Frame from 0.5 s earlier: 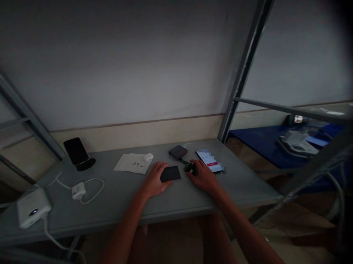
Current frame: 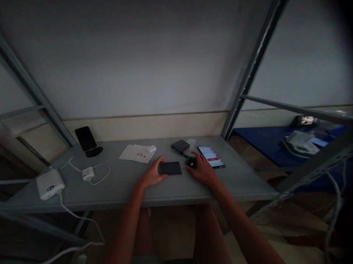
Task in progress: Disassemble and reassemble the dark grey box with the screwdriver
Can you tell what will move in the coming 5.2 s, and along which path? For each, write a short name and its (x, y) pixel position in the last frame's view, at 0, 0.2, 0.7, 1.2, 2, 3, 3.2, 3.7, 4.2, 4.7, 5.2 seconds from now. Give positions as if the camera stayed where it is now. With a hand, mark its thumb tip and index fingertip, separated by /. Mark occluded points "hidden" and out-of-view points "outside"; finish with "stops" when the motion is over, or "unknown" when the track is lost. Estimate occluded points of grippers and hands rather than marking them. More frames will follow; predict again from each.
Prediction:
green circuit board: (190, 161) (190, 161) (176, 169) stops
red-handled screwdriver: hidden hidden hidden hidden (188, 160) (186, 147) (177, 144) (179, 148) stops
right hand: (188, 167)/(191, 153) (189, 165)/(192, 152) (181, 176)/(179, 160) (182, 177)/(178, 162) (192, 163)/(185, 159) (187, 147)/(185, 144) (180, 141)/(176, 141) (183, 142)/(181, 142) stops

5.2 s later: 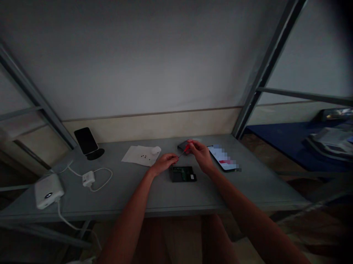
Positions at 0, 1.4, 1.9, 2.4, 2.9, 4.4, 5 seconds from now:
red-handled screwdriver: (186, 148) (179, 154) (179, 156) stops
left hand: (179, 159)/(178, 162) (175, 166)/(177, 170) (175, 167)/(178, 169) (176, 166)/(181, 161) (180, 162)/(181, 161) (180, 161)/(181, 161) (151, 153)/(155, 151)
right hand: (191, 145)/(187, 142) (178, 155)/(177, 149) (178, 157)/(175, 153) (174, 159)/(172, 155) (176, 157)/(176, 154) (176, 155)/(177, 155) (175, 156)/(176, 157)

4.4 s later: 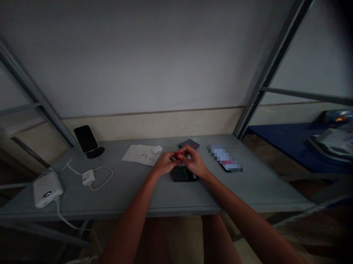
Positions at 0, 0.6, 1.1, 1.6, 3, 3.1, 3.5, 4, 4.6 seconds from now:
dark grey box base tray: (184, 176) (184, 176) (184, 176) (184, 176) (184, 176) (185, 177) (181, 170) stops
green circuit board: (185, 173) (185, 173) (185, 173) (185, 173) (185, 173) (186, 174) (182, 168) stops
red-handled screwdriver: (180, 156) (178, 156) (180, 155) (180, 155) (179, 154) (179, 154) (183, 149) (193, 144) (194, 145)
left hand: (182, 161)/(182, 160) (152, 152)/(156, 150) (148, 160)/(151, 159) (150, 160)/(151, 160) (174, 160)/(177, 160) (174, 162)/(177, 160) (173, 154)/(177, 152) (183, 153)/(181, 147) (182, 151)/(181, 147)
right hand: (178, 154)/(178, 154) (177, 155)/(177, 156) (179, 153)/(179, 153) (181, 152)/(180, 151) (175, 155)/(175, 153) (174, 155)/(175, 153) (179, 150)/(180, 147) (195, 142)/(195, 139) (196, 142)/(197, 140)

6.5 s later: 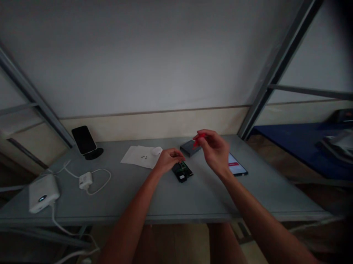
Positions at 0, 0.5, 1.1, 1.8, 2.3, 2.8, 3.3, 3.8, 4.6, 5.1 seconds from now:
red-handled screwdriver: (197, 141) (194, 149) (194, 149) (194, 149) (194, 149) (190, 152) (187, 155) (186, 158) stops
left hand: (187, 159)/(183, 158) (189, 161)/(182, 158) (188, 158)/(183, 158) (188, 159)/(185, 159) (188, 158)/(186, 159) (187, 165)/(186, 165) (184, 171)/(185, 175) (181, 172)/(185, 176) (182, 173)/(185, 174) (181, 172)/(182, 177)
right hand: (200, 142)/(199, 137) (197, 147)/(197, 144) (197, 148)/(196, 144) (197, 148)/(193, 143) (197, 149)/(193, 143) (191, 151)/(187, 146) (187, 156)/(182, 153) (185, 159)/(180, 158) stops

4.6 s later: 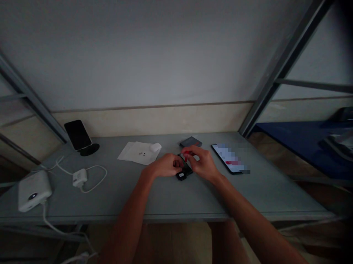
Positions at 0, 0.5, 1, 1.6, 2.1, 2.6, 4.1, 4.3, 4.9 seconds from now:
red-handled screwdriver: (186, 155) (185, 156) (185, 158) (185, 157) (184, 158) (186, 157) (188, 151) (189, 151) (192, 149)
left hand: (180, 171)/(183, 172) (179, 170)/(180, 175) (180, 170)/(182, 175) (180, 169)/(181, 174) (180, 170)/(180, 174) (179, 167)/(182, 171) (182, 162)/(181, 164) (184, 161)/(183, 164) (181, 158)/(184, 158)
right hand: (186, 155)/(182, 155) (185, 157)/(181, 157) (185, 157)/(181, 158) (185, 157)/(181, 158) (185, 158)/(181, 158) (186, 155)/(182, 156) (190, 150)/(186, 149) (191, 149)/(187, 148) (193, 147)/(190, 146)

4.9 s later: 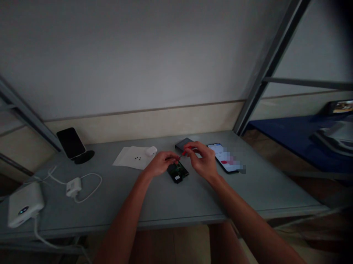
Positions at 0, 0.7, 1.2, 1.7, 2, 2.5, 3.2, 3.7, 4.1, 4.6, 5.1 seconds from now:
red-handled screwdriver: (186, 151) (184, 152) (184, 152) (184, 152) (184, 154) (182, 158) (179, 160) stops
left hand: (177, 161)/(180, 161) (178, 160)/(179, 164) (178, 159)/(179, 164) (178, 160)/(179, 165) (180, 165)/(184, 164) (181, 169)/(182, 168) (178, 172)/(179, 177) (180, 171)/(178, 175) (179, 171)/(177, 175) (180, 174)/(178, 174) (182, 188)/(178, 174)
right hand: (187, 150)/(184, 149) (187, 150)/(183, 149) (187, 151)/(183, 150) (186, 152)/(182, 151) (187, 152)/(182, 152) (184, 154)/(179, 154) (181, 159)/(175, 160) (179, 162)/(172, 163) stops

